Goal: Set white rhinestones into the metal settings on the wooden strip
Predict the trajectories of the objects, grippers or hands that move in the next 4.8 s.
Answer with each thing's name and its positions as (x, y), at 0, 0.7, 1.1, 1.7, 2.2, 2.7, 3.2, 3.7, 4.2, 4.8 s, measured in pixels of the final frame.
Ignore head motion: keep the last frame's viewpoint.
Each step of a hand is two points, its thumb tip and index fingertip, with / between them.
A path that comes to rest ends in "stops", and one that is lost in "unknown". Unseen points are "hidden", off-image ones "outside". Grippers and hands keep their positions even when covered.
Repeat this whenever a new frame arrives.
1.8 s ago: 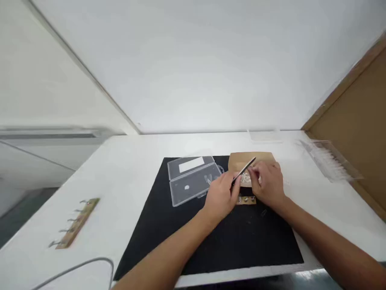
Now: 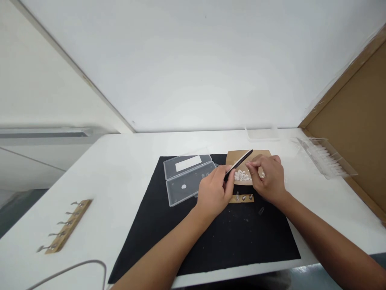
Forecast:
black curved nail file: (238, 164) (208, 164) (209, 168) stops
clear artificial nail tip: (247, 164) (243, 171) (240, 177) (244, 184) (246, 184) (245, 184) (244, 183) (245, 189) hidden hidden
left hand: (232, 172)/(232, 170) (219, 164)/(219, 161) (239, 174)/(240, 177) (245, 183)/(245, 183) (247, 186)/(243, 189) (248, 187)/(243, 189) (245, 185)/(243, 186) (243, 188)/(237, 180) (234, 202)/(237, 185) (241, 216)/(239, 198)
right hand: (246, 165)/(251, 172) (246, 172)/(255, 178) (246, 178)/(254, 185) (243, 187)/(255, 191) (243, 186)/(249, 181) (242, 188)/(243, 183) (241, 189)/(243, 182) (242, 194)/(251, 191) (239, 200)/(255, 202) (240, 198)/(253, 200)

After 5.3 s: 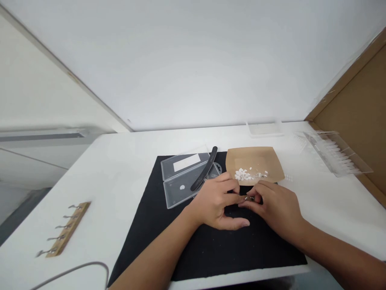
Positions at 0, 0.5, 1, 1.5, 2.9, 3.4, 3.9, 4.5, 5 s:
clear artificial nail tip: hidden hidden hidden hidden hidden (261, 206) (252, 193) (253, 196) (257, 185)
left hand: (251, 227)/(246, 204) (254, 227)/(244, 206) (256, 221)/(246, 206) (252, 213)/(244, 202) (240, 191)/(236, 188) (236, 185)/(236, 185) (251, 196)/(256, 192) (252, 197)/(256, 194) (251, 194)/(254, 187)
right hand: (242, 201)/(254, 200) (242, 201)/(254, 202) (243, 199)/(256, 203) (245, 200)/(255, 202) (268, 210)/(268, 216) (266, 206)/(270, 209) (252, 195)/(253, 195) (252, 201)/(255, 198) (261, 179)/(263, 183)

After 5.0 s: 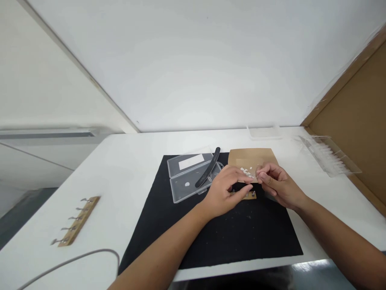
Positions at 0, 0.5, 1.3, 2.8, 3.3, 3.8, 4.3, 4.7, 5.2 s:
black curved nail file: (210, 168) (210, 168) (212, 162) (246, 167) (246, 165) (246, 165) (246, 165) (243, 158) (245, 167)
clear artificial nail tip: (257, 179) (253, 183) (256, 171) (249, 168) (252, 160) (252, 158) (252, 160) (258, 162) (257, 160)
left hand: (251, 187)/(254, 181) (252, 187)/(253, 187) (217, 166)/(210, 168) (243, 172)/(246, 170) (243, 171)/(246, 171) (243, 172)/(247, 171) (241, 172)/(246, 170) (237, 167)/(241, 161) (241, 172)/(243, 166)
right hand: (261, 174)/(263, 178) (254, 184)/(255, 186) (258, 174)/(261, 176) (251, 169)/(254, 174) (253, 163)/(256, 170) (252, 162)/(256, 169) (252, 162)/(257, 169) (259, 162)/(264, 167) (258, 161)/(262, 166)

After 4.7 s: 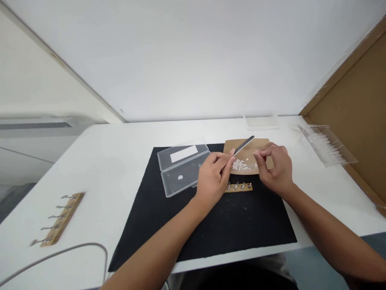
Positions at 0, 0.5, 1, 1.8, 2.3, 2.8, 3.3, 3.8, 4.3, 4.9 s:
black curved nail file: (238, 150) (240, 159) (240, 159) (239, 159) (237, 159) (206, 147) (203, 150) stops
clear artificial nail tip: (255, 154) (254, 151) (250, 153) (245, 157) (242, 159) (246, 160) (241, 168) (242, 173) (245, 178) hidden
left hand: (232, 159)/(236, 152) (236, 165)/(238, 158) (238, 165)/(243, 164) (237, 164)/(241, 159) (236, 164)/(240, 159) (207, 150)/(202, 146) (215, 153)/(214, 153) (242, 177)/(241, 171) (246, 180)/(244, 175) (247, 183)/(237, 174)
right hand: (255, 154)/(260, 158) (254, 153)/(258, 157) (251, 153)/(256, 159) (248, 153)/(252, 160) (246, 156)/(250, 163) (248, 160)/(257, 166) (244, 168)/(255, 177) (246, 175)/(250, 181) (244, 178)/(250, 182) (242, 185)/(245, 178)

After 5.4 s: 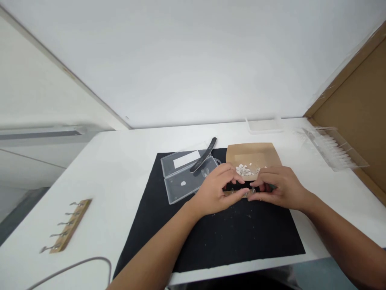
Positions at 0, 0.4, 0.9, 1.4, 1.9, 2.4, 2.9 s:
wooden strip with metal posts: (238, 193) (242, 194) (246, 193) hidden hidden hidden (241, 196)
left hand: (248, 191)/(244, 185) (249, 202)/(241, 195) (250, 204)/(246, 196) (253, 206)/(255, 193) (256, 205)/(256, 193) (254, 200)/(257, 195) (240, 180)/(246, 177)

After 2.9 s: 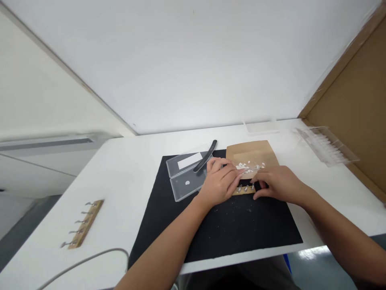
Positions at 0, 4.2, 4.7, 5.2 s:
wooden strip with metal posts: (86, 224) (86, 224) (90, 227) (200, 196)
left hand: (239, 176)/(244, 173) (96, 225)/(60, 240) (93, 225)/(76, 235) (190, 208)/(185, 202)

